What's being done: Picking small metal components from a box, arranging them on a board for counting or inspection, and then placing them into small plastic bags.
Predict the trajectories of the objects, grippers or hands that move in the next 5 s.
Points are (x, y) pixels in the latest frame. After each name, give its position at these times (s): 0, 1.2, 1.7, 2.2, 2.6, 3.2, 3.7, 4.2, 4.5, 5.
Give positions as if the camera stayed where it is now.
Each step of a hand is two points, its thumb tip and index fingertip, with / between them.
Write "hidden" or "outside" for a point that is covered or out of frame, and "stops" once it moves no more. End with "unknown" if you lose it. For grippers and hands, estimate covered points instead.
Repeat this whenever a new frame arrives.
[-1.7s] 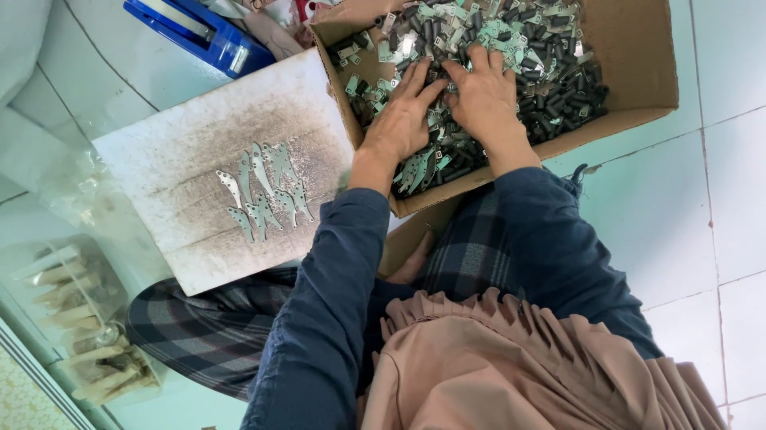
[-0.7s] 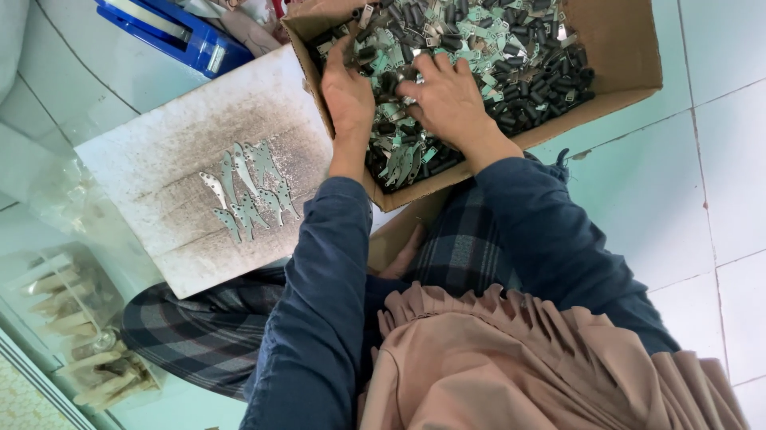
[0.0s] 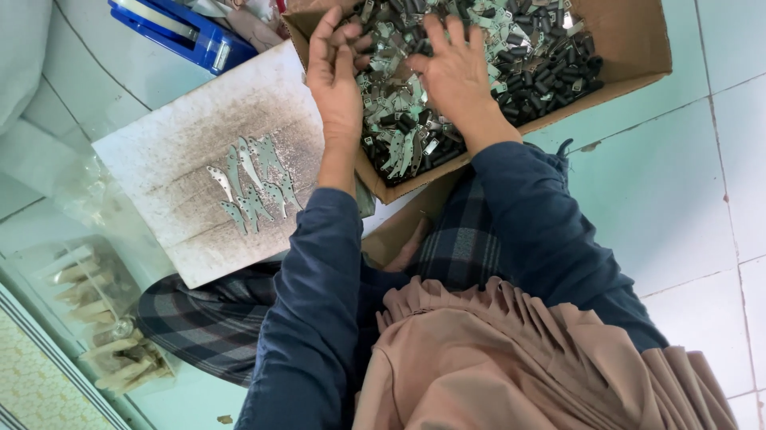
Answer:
small clear plastic bag: hidden hidden hidden hidden hidden (112, 217) (132, 215) (67, 270) (70, 315) (176, 294)
left hand: (344, 46)/(334, 12) (340, 93)/(345, 67) (384, 149)/(403, 131) (324, 225)/(330, 214) (112, 304)/(99, 289) (118, 232)/(68, 236) (107, 224)/(106, 218) (31, 296)/(39, 277) (50, 364)/(70, 332) (154, 327)/(166, 303)
right hand: (431, 81)/(410, 63) (393, 73)/(397, 74) (427, 121)/(422, 111) (371, 159)/(357, 158) (153, 291)/(138, 297) (123, 288)/(116, 293) (121, 288)/(113, 293) (126, 288)/(117, 295) (135, 296)/(110, 303) (223, 296)/(222, 294)

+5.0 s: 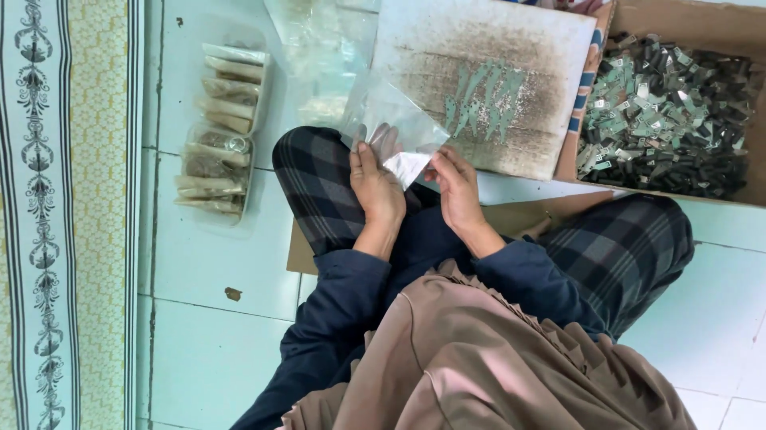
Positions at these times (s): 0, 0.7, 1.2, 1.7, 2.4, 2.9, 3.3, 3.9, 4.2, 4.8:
small clear plastic bag: (393, 129) (430, 164) (450, 181) (481, 181) (504, 157) (509, 140) (509, 149) (505, 129) (500, 133) (469, 109)
short flat metal blade: (504, 119) (504, 119) (504, 119) (504, 119) (510, 129) (536, 133) hidden hidden hidden hidden
short flat metal blade: (492, 121) (492, 121) (492, 121) (492, 121) hidden hidden hidden (538, 69) (518, 93) hidden
short flat metal blade: (473, 116) (473, 116) (473, 116) (473, 116) hidden hidden hidden hidden hidden (493, 118)
left hand: (362, 142)/(358, 134) (369, 134)/(367, 126) (500, 207)/(494, 167) (458, 189)/(477, 174) (476, 132)/(497, 147) (489, 131)/(511, 116) (469, 147)/(505, 123) (471, 123)/(505, 95) (469, 122)/(501, 86) (426, 107)/(456, 63)
right hand: (435, 155)/(427, 154) (482, 209)/(486, 215) (468, 219)/(486, 216) (495, 191)/(498, 188) (517, 140)/(522, 127) (556, 139)/(558, 133) (552, 84)/(551, 72) (543, 77)/(548, 68) (553, 92)/(557, 79) (495, 117)/(505, 111)

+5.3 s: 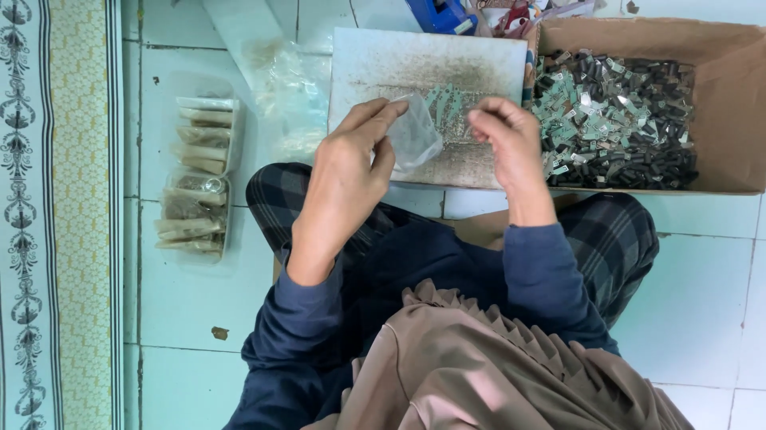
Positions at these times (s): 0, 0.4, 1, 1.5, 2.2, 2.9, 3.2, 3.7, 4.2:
small clear plastic bag: (410, 135) (408, 133) (389, 120) (421, 120) (389, 122) (421, 123) (400, 117) (384, 115) (395, 113)
long flat metal blade: hidden hidden (461, 99) (441, 92) hidden hidden hidden hidden hidden
long flat metal blade: (454, 102) (454, 102) (454, 102) (452, 98) (451, 93) (434, 90) hidden hidden hidden
long flat metal blade: (442, 101) (442, 101) (442, 101) (442, 101) (442, 101) (438, 101) (437, 102) (435, 102) (480, 82)
left hand: (382, 141)/(401, 106) (377, 134)/(400, 97) (350, 108)/(367, 69) (387, 115)/(413, 78) (353, 112)/(374, 78) (389, 118)/(415, 80) (361, 116)/(382, 74) (347, 113)/(364, 70) (357, 111)/(375, 69)
right hand: (472, 115)/(472, 110) (458, 89)/(460, 84) (449, 109)/(457, 93) (449, 86)/(454, 78) (435, 101)/(452, 79) (444, 80)/(452, 67) (442, 69)/(432, 62) (436, 113)/(437, 103) (490, 97)/(493, 96)

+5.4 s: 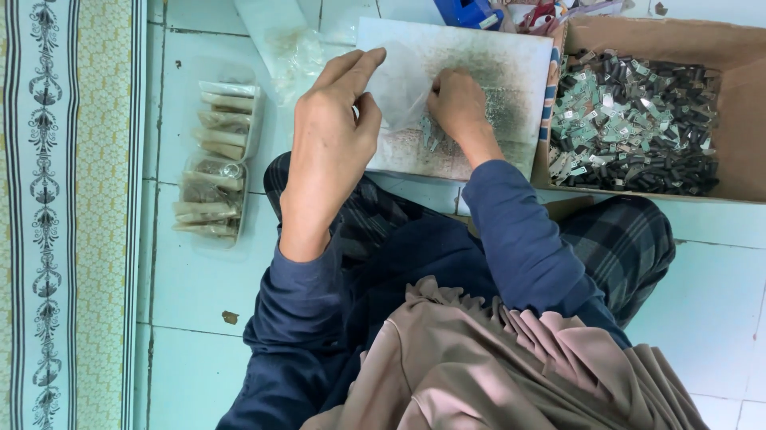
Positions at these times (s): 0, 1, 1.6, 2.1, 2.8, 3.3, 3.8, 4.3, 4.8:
small clear plastic bag: (399, 90) (414, 89) (426, 83) (427, 83) (448, 78) (449, 79) (445, 89) (440, 88) (432, 97)
long flat metal blade: hidden (428, 121) (456, 78) hidden hidden hidden hidden hidden hidden
short flat metal blade: (454, 129) (454, 129) (454, 129) (454, 129) (450, 120) (438, 71) hidden hidden hidden
short flat metal blade: (427, 131) (427, 131) (427, 131) (427, 131) (427, 131) (427, 131) (452, 124) (451, 122) (462, 58)
left hand: (360, 99)/(379, 52) (371, 88)/(399, 61) (386, 94)/(409, 45) (377, 89)/(403, 41) (409, 85)/(433, 35) (409, 94)/(434, 46) (407, 92)/(430, 44) (401, 95)/(423, 48) (396, 96)/(422, 44)
right hand: (434, 90)/(437, 100) (423, 114)/(434, 110) (449, 87)/(449, 80) (471, 50)/(474, 50) (444, 121)/(448, 122) (485, 47)/(496, 40) (453, 133)/(457, 133) (445, 129)/(459, 141) (476, 48)/(475, 39)

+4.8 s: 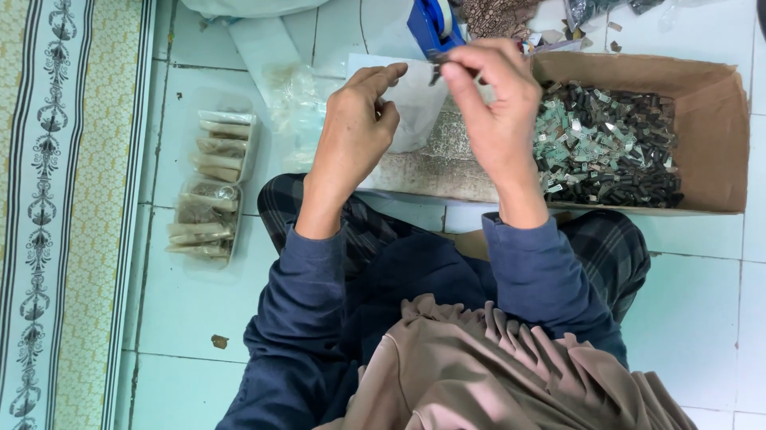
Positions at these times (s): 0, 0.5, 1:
small clear plastic bag: (413, 110) (409, 114) (432, 91)
left hand: (381, 109)/(403, 65) (381, 100)/(400, 59) (356, 109)/(357, 87)
right hand: (448, 66)/(447, 59) (411, 115)/(404, 108) (449, 94)/(441, 78)

